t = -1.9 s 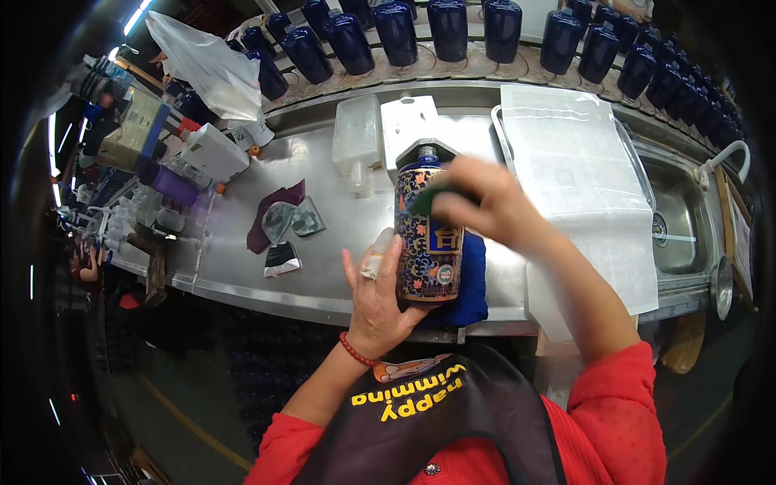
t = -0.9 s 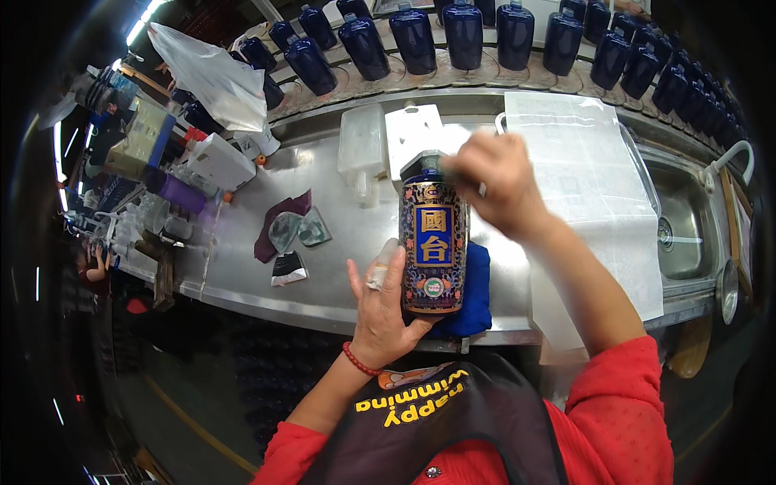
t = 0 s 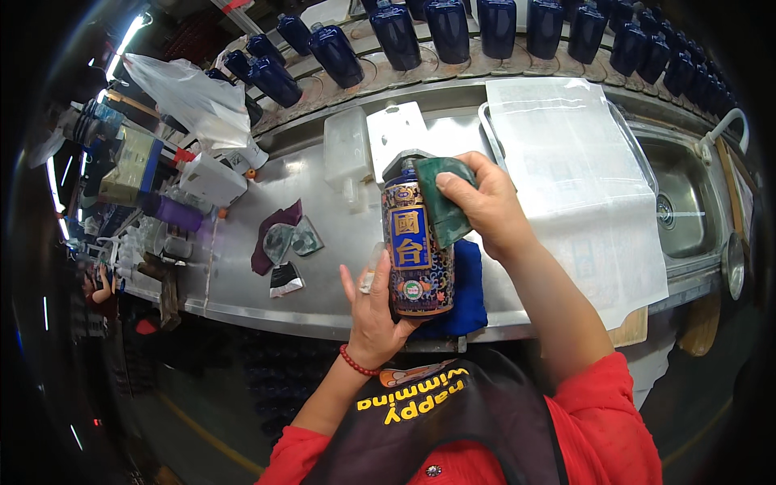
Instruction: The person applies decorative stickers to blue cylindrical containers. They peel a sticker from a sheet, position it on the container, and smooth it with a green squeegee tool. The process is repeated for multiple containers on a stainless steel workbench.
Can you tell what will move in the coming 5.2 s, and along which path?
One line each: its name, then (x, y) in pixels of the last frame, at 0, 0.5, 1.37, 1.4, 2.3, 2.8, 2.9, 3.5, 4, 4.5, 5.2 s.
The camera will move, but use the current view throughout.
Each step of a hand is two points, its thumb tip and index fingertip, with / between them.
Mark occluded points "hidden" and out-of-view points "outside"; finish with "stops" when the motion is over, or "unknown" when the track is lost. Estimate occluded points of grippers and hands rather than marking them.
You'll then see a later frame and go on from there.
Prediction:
green squeegee: (445, 198) (449, 225) (452, 248) (447, 257) (449, 298) (474, 290) (473, 290) (469, 305) (470, 306) hidden hidden
left hand: (432, 314)/(380, 252) (432, 317)/(384, 249) (436, 313)/(386, 245) (436, 313)/(384, 244) (433, 312)/(385, 240) (439, 335)/(414, 280) (440, 334)/(421, 281) (429, 327)/(416, 284) (428, 325)/(415, 285) (414, 302)/(409, 284) (415, 297)/(413, 273)
right hand: (454, 186)/(452, 183) (445, 208)/(447, 197) (453, 229)/(456, 222) (444, 243)/(449, 232) (450, 293)/(456, 280) (468, 279)/(475, 267) (471, 280)/(476, 266) (477, 325)/(448, 297) (471, 326)/(443, 301) (472, 321)/(454, 295) (466, 325)/(450, 299)

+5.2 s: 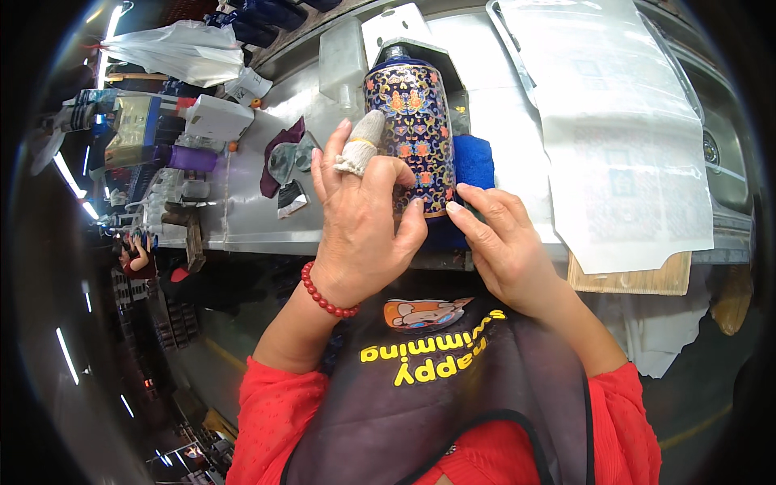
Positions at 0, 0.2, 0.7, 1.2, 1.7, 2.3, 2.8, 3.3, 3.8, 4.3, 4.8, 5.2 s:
left hand: (412, 204)/(405, 173) (411, 206)/(403, 175) (410, 204)/(403, 172) (411, 205)/(403, 169) (410, 205)/(403, 168) (404, 208)/(396, 169) (412, 212)/(376, 169) (415, 212)/(374, 166) (415, 211)/(377, 161) (417, 222)/(370, 161) (430, 254)/(415, 203) (425, 259)/(401, 185)
right hand: (478, 240)/(454, 206) (479, 241)/(455, 207) (477, 241)/(454, 207) (477, 241)/(454, 207) (478, 242)/(455, 208) (473, 246)/(440, 214) (474, 247)/(433, 217) (476, 242)/(436, 212) (474, 242)/(435, 211) (472, 244)/(437, 211) (470, 246)/(437, 215) (481, 229)/(448, 184)

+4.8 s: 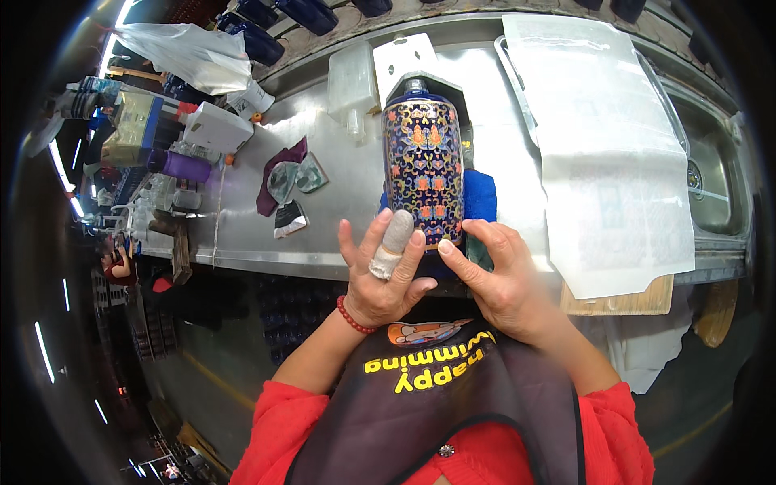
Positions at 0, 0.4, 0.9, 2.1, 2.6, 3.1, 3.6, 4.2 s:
green squeegee: (478, 251) hidden hidden (503, 170) (432, 135) hidden hidden hidden
left hand: (434, 281)/(421, 232) (430, 285)/(411, 215) (428, 264)/(395, 161) (458, 218)/(446, 134) (450, 277)/(397, 192) (417, 254)/(369, 159) (433, 206)/(401, 117) (444, 200)/(408, 112)
right hand: (471, 274)/(444, 245) (482, 259)/(457, 216) (484, 226)/(450, 172) (499, 191)/(503, 160) (425, 149)/(418, 125) (485, 132)/(447, 92) (473, 147)/(431, 109) unknown

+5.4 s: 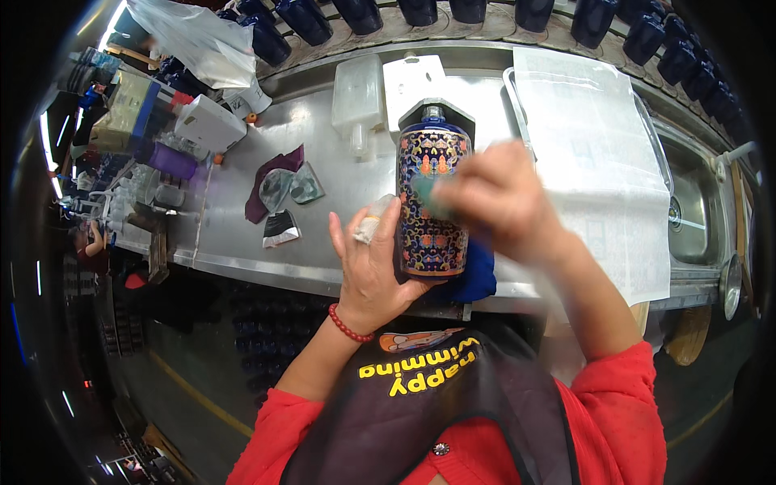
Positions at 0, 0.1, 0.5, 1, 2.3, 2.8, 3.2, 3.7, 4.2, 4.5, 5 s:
blue bottle with ornate floral decal: (434, 198) (435, 196) (434, 194) (434, 194) (439, 199) (446, 201) (445, 198) (299, 221) (252, 110) (263, 110) (246, 111)
green squeegee: (430, 194) (432, 272) (471, 220) (452, 318) (438, 162) (523, 174) hidden hidden hidden hidden hidden
left hand: (442, 276)/(395, 200) (445, 276)/(394, 197) (443, 279)/(390, 198) (445, 281)/(388, 199) (442, 282)/(394, 205) (420, 263)/(380, 164) (444, 102)/(456, 124) (195, 163)/(225, 153) (228, 77)/(219, 86) (241, 77)/(229, 89) (287, 123)/(259, 104)
right hand: (452, 205)/(453, 197) (451, 264)/(447, 254) (474, 239)/(469, 217) (470, 306)/(456, 299) (456, 167)/(448, 152) (525, 185)/(525, 157) (474, 280)/(488, 230) (433, 266)/(428, 220) (557, 115)/(529, 93) outside outside

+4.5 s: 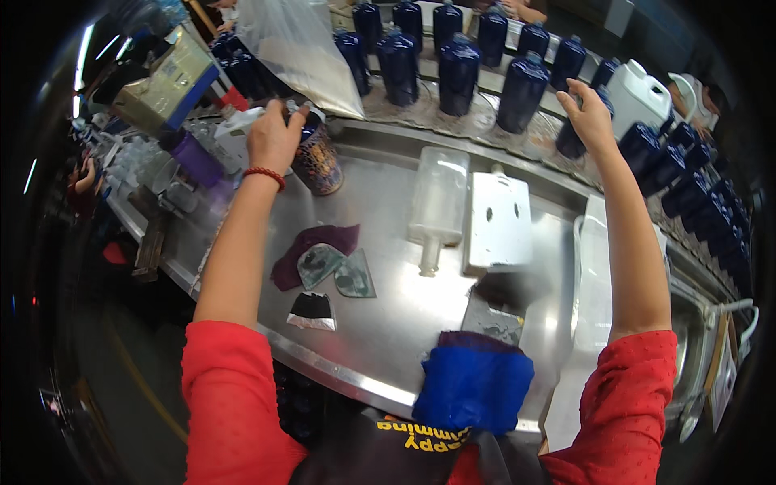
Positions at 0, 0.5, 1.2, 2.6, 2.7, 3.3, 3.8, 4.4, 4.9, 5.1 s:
blue bottle with ornate floral decal: (314, 154) (299, 147) stops
plain dark blue bottle: (575, 131) (565, 117) (533, 361) (453, 304) (453, 304) (446, 305) stops
white translucent cover sheet: (584, 339) (584, 339) (584, 339) (584, 339) (584, 339) (584, 339) (584, 339) (584, 339) (587, 351) (588, 359)
left hand: (306, 108)/(286, 113) (359, 212)/(334, 173) (549, 361)/(539, 286) (443, 254)/(473, 271) (440, 252)/(472, 269) (443, 286)/(438, 250) (506, 400)/(520, 393) (513, 395)/(522, 389) (537, 390)/(537, 386) (534, 394)/(536, 390)
right hand: (558, 92)/(568, 79) (587, 88)/(594, 88) (611, 267)/(578, 249) (476, 345)/(498, 293) (470, 359)/(495, 301) (477, 386)/(487, 351) (559, 437)/(569, 429) (570, 435)/(580, 427) (569, 435)/(580, 427) (561, 429)/(570, 425)

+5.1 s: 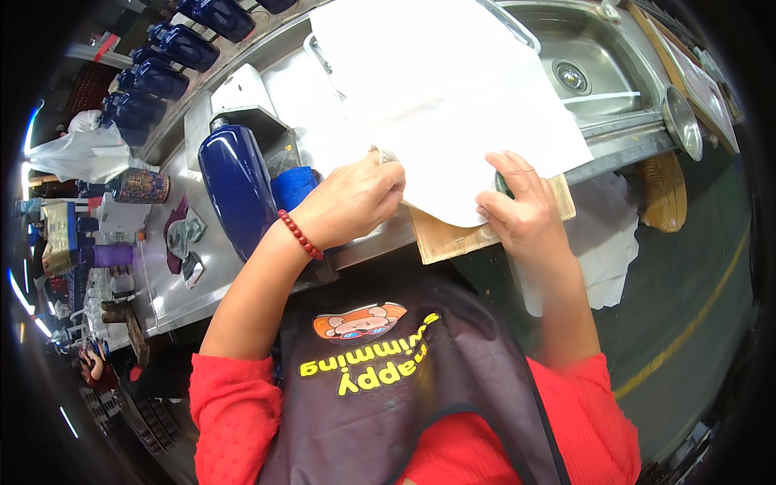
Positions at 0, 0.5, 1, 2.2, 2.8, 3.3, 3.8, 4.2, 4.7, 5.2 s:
green squeegee: (503, 184) (495, 189) (487, 194) (497, 197) (508, 195) (523, 192) (527, 192) (547, 197) (562, 195) hidden
white translucent cover sheet: (467, 124) (467, 122) (473, 122) (475, 127) (474, 125) (478, 131) (479, 129) (479, 127) (431, 36) (436, 43)
left hand: (395, 193)/(391, 188) (412, 214)/(411, 206) (422, 221)/(422, 214) (424, 222)/(424, 215) (425, 192)/(423, 180) (417, 228)/(429, 201) (416, 226)/(429, 198) (418, 222)/(418, 208) (353, 13)/(340, 4) (434, 52)/(415, 50)

